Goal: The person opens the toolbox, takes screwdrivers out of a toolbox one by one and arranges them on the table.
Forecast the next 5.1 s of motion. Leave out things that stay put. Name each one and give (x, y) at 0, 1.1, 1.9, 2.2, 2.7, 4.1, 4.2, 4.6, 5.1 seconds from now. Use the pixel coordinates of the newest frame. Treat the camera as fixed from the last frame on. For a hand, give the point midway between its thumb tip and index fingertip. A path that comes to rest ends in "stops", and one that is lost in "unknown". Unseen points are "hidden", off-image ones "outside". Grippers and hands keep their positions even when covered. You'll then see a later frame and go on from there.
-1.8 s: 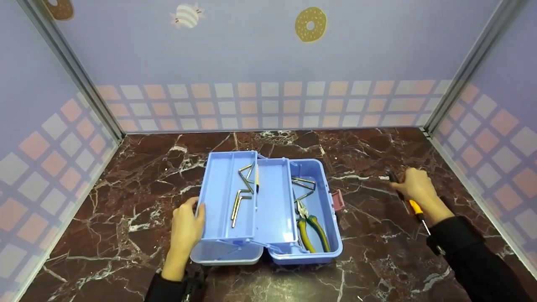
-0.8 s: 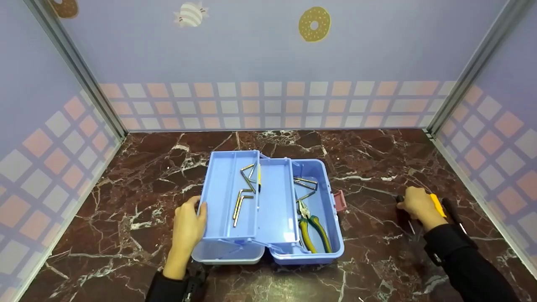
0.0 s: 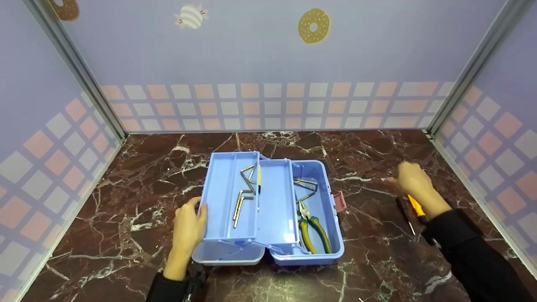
yellow-handled screwdriver: (259, 185) (259, 185) (261, 186) (267, 186) (265, 184) (365, 178) (370, 181) (388, 198) (390, 206)
right hand: (387, 178) (269, 186) (264, 192) (270, 191) (263, 184) (362, 180) (368, 183) (386, 201) (388, 206)

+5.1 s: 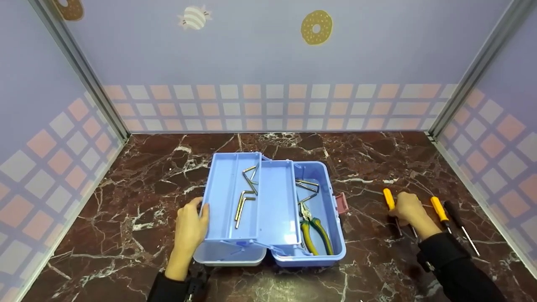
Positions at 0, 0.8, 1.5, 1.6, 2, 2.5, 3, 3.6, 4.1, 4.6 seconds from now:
left hand: (203, 198) (203, 197) (203, 197) (204, 197) (205, 195) (210, 185) (206, 192) (204, 195) stops
right hand: (390, 208) (375, 204) (331, 221) (331, 221) (331, 223) (335, 225) (332, 225) (331, 223) (317, 187) (283, 172)

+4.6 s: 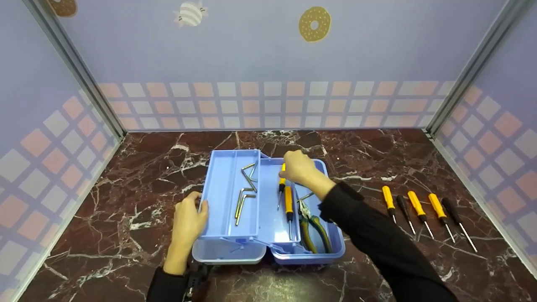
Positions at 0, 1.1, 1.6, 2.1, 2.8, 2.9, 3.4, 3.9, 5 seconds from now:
yellow-handled screwdriver: (282, 184) (280, 180) (286, 164) (336, 162) (370, 197) (371, 200) (375, 206) stops
right hand: (282, 170) (274, 169) (282, 159) (330, 159) (366, 188) (367, 191) (370, 195) (370, 189) (283, 190)

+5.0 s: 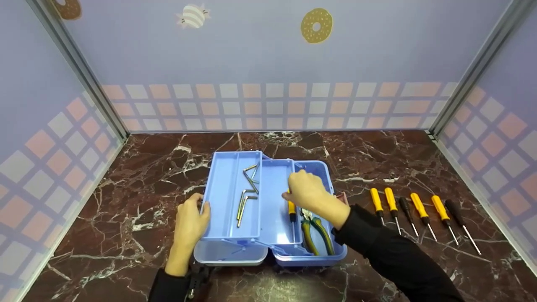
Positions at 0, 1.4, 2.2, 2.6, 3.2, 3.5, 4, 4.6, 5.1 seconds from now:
yellow-handled screwdriver: (292, 212) (281, 193) (352, 176) (362, 193) (365, 206) stops
left hand: (205, 197) (205, 197) (204, 198) (204, 198) (205, 198) (205, 198) (205, 197) (205, 197) (192, 198)
right hand: (285, 192) (276, 191) (345, 172) (358, 187) (360, 197) (361, 197) (354, 200) (335, 226) (335, 226)

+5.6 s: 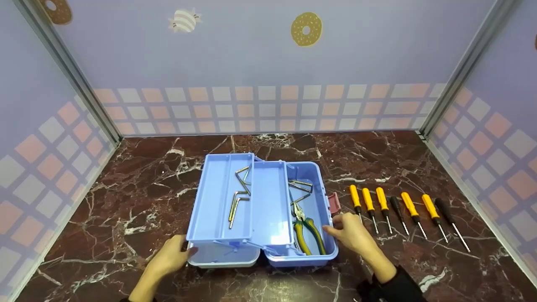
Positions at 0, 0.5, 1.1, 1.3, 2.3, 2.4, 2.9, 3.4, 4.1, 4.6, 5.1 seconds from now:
blue toolbox with white lid and pink handle: (266, 212) (268, 212) (274, 207) (278, 205) (288, 199) (289, 199) (293, 201) (299, 207) stops
left hand: (197, 241) (189, 234) (216, 203) (238, 202) (320, 216) (324, 219) (261, 191) (278, 197) stops
right hand: (327, 226) (327, 227) (326, 227) (325, 228) (317, 194) (318, 195) (323, 202) (328, 213) (342, 196) (336, 199) (327, 196)

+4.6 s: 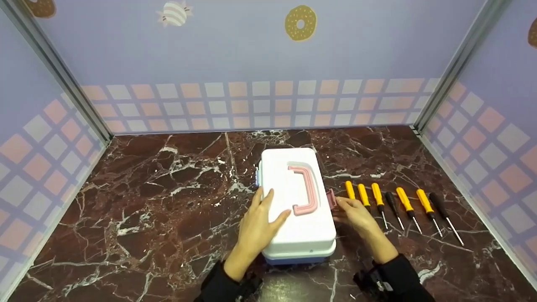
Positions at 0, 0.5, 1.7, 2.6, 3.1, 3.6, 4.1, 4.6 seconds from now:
blue toolbox with white lid and pink handle: (296, 206) (297, 206) (297, 205) (296, 205) (295, 205) (290, 202) (291, 196) (294, 190)
left hand: (278, 196) (278, 196) (278, 196) (296, 210) (335, 227) (324, 224) (282, 225) (255, 199)
right hand: (332, 195) (323, 193) (321, 193) (319, 166) (295, 152) (301, 153) (328, 167) (338, 191)

